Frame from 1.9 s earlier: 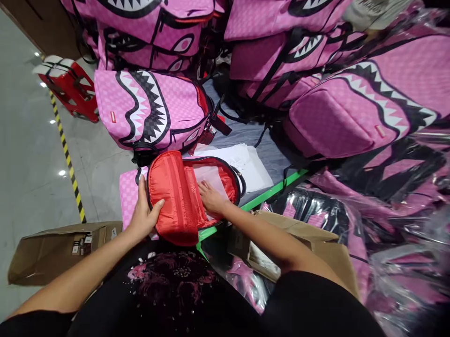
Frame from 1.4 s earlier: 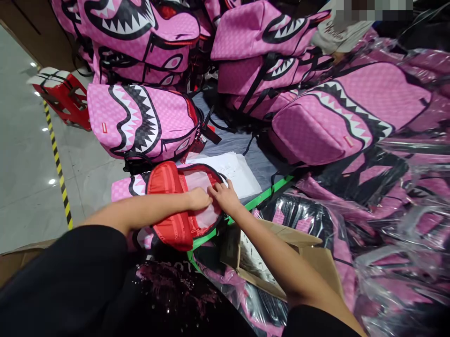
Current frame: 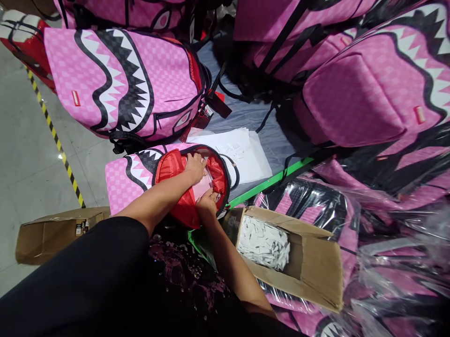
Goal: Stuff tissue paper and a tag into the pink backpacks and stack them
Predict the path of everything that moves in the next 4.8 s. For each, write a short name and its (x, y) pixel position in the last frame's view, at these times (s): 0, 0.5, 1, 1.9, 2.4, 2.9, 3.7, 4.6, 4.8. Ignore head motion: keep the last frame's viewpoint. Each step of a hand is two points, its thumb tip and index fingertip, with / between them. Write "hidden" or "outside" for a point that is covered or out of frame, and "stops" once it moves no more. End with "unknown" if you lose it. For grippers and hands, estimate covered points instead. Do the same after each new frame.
pink shark-mouth backpack: (166, 183) (167, 183) (167, 182) (168, 183) (169, 195) (172, 189) (169, 191) (164, 193) (166, 193)
left hand: (206, 174)/(205, 162) (204, 182)/(207, 165) (208, 176)/(205, 164) (204, 170)/(208, 159) (220, 174)/(222, 160) unknown
right hand: (202, 198)/(212, 189) (213, 188)/(220, 180) (209, 193)/(213, 188) (205, 192)/(214, 184) (212, 205)/(209, 195) (190, 219)/(195, 217) (227, 211)/(231, 208) (185, 226)/(186, 224) (217, 220)/(213, 218)

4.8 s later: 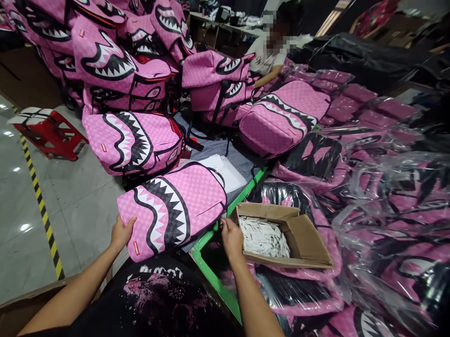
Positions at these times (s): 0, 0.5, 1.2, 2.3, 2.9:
pink shark-mouth backpack: (174, 208) hidden (134, 215) (137, 179) (133, 192)
left hand: (134, 217)/(127, 215) (145, 218)/(131, 180) (110, 217)/(120, 191) (118, 155)/(122, 155) (172, 155)/(171, 127)
right hand: (219, 218)/(216, 220) (189, 228)/(191, 236) (169, 144)/(184, 147) (188, 175)/(186, 178) (177, 145)/(174, 148)

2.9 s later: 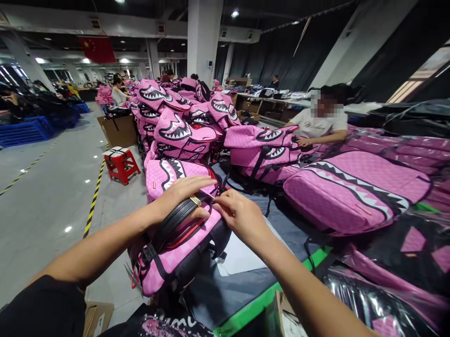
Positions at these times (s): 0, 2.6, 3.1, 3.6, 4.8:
pink shark-mouth backpack: (179, 239) outside (442, 170) (380, 178) (380, 178)
pink shark-mouth backpack: (176, 175) (176, 175) (176, 175) (180, 182) (187, 247)
left hand: (210, 213)/(213, 189) outside (213, 197)/(211, 188) (207, 196)/(206, 185) (198, 287)/(203, 252)

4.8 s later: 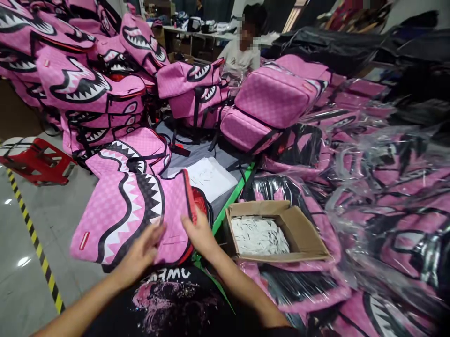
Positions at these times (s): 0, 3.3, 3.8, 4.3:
pink shark-mouth backpack: (134, 220) (142, 205) (131, 212) (127, 215)
white tissue paper sheet: hidden (194, 169) (187, 173) (185, 177)
left hand: (161, 244)/(161, 213) (134, 205)/(133, 210) (127, 213)/(130, 216) (125, 213)/(129, 215)

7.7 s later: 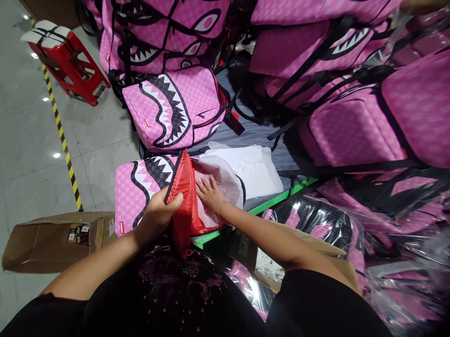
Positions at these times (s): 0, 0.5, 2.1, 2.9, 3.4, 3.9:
pink shark-mouth backpack: (170, 195) (172, 196) (191, 199) (187, 193) (190, 196) (190, 197)
white tissue paper sheet: (217, 190) (218, 192) (226, 189) (222, 194) (227, 190) (223, 189)
right hand: (205, 213)/(193, 188) (198, 215)/(192, 188) (236, 198)/(238, 197) (233, 191)/(229, 193) (252, 197)/(246, 199) (254, 198)/(246, 197)

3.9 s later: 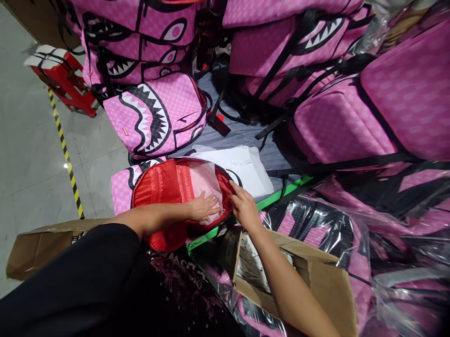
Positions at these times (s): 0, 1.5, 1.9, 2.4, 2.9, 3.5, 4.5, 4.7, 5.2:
pink shark-mouth backpack: (172, 201) (173, 200) (173, 201) (174, 204) (166, 212) (165, 210) (168, 199) (167, 201) (166, 203)
white tissue paper sheet: (207, 192) (210, 198) (209, 197) (203, 198) (199, 203) (199, 203) hidden hidden hidden
left hand: (209, 221)/(220, 211) (211, 184)/(213, 176) (212, 190)/(213, 177) (201, 185)/(196, 177) (152, 197)/(145, 169) (159, 201)/(168, 201) (131, 195)/(109, 176) stops
right hand: (233, 200)/(226, 200) (233, 201)/(227, 200) (225, 203)/(222, 199) (209, 213)/(208, 213) (177, 246)/(170, 237) (183, 245)/(180, 245) (179, 238)/(187, 230) (176, 240)/(182, 237) (178, 244)/(180, 245)

